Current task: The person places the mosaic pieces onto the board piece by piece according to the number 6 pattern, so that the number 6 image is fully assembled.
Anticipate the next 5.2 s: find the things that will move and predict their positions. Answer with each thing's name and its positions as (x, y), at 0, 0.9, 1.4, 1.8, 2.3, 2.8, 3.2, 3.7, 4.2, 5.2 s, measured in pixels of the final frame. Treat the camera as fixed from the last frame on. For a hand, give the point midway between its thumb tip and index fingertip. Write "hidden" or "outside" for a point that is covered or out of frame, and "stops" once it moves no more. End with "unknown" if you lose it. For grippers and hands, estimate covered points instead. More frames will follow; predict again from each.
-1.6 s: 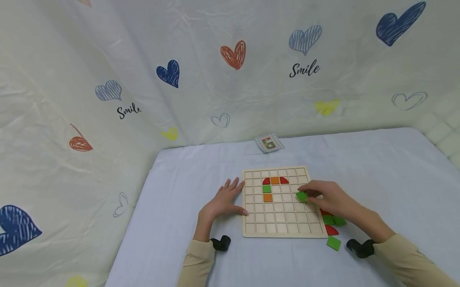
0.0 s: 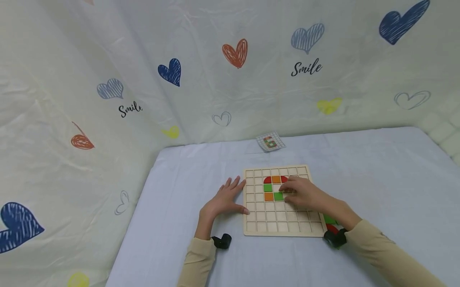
red quarter-circle tile: (326, 211) (326, 211) (326, 211) (325, 209) (324, 208) (316, 198) (305, 195) (293, 193) (289, 195) (288, 196)
right hand: (289, 197) (325, 203) (328, 213) (329, 213) (329, 210) (321, 199) (309, 194) (298, 192) stops

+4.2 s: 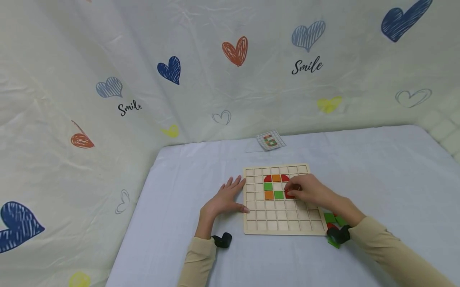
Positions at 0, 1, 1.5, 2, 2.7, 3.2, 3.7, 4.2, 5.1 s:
green square tile: (330, 218) (330, 218) (330, 218) (330, 218) (329, 215) (327, 211) (324, 204) (313, 203) (294, 203)
right hand: (293, 194) (295, 193) (314, 198) (330, 214) (333, 218) (333, 212) (332, 205) (323, 205) (301, 205)

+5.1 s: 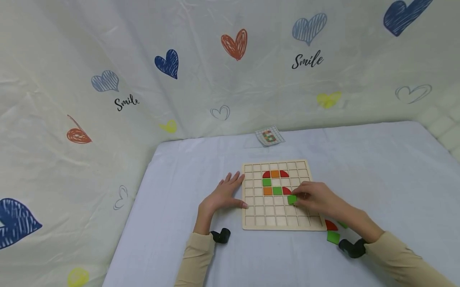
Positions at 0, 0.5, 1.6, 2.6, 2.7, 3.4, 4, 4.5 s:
red quarter-circle tile: (331, 226) (331, 226) (331, 226) (329, 224) (329, 223) (330, 225) (321, 219) (307, 212)
right hand: (300, 201) (295, 202) (311, 206) (330, 227) (330, 228) (333, 229) (325, 220) (311, 211)

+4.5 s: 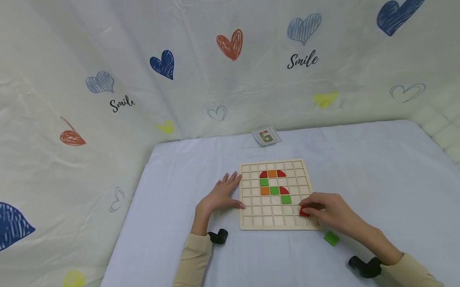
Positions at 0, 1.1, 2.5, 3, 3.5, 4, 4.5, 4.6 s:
red quarter-circle tile: (304, 211) (288, 209) stops
right hand: (308, 210) (291, 208) (294, 211) (303, 210) (325, 225) (331, 239) (336, 241) (337, 241)

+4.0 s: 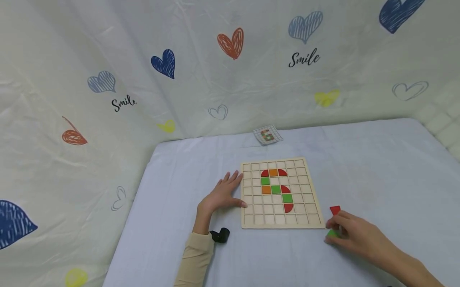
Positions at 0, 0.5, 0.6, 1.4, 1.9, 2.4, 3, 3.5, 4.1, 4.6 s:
green square tile: (332, 234) (334, 234) (335, 235) (324, 234) (307, 223) (291, 213) (281, 208) stops
right hand: (333, 238) (338, 240) (339, 241) (331, 234) (316, 223) (299, 214) (288, 210) (286, 211) (303, 206) (323, 208)

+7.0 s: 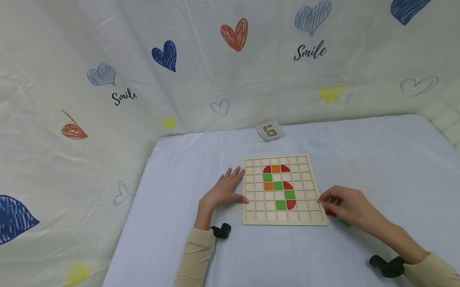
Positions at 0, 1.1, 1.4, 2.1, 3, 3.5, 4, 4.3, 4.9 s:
red quarter-circle tile: (331, 211) (327, 202) (314, 196) (280, 200) (270, 203) stops
right hand: (329, 206) (328, 205) (316, 201) (284, 200) (272, 207) (275, 206) (291, 202) (309, 203) (337, 210)

